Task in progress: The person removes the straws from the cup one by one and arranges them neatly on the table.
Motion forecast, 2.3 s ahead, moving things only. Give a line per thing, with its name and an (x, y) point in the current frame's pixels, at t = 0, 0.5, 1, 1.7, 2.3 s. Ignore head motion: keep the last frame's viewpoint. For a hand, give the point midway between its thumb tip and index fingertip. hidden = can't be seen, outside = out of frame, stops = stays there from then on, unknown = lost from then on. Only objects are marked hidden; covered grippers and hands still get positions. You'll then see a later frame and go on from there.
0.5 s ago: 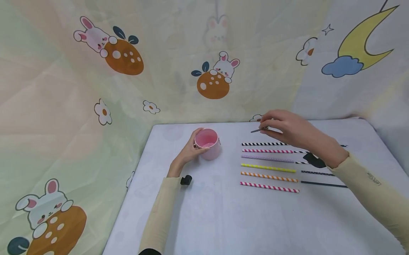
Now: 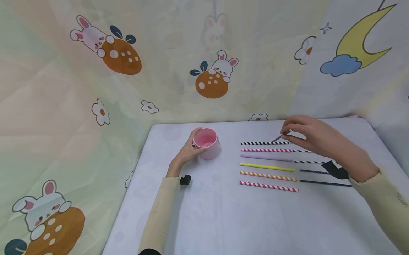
thin dark patterned straw: (281, 136) (310, 150) (335, 169) (344, 183) (340, 193)
right hand: (284, 141) (315, 152) (334, 167) (336, 181) (328, 196)

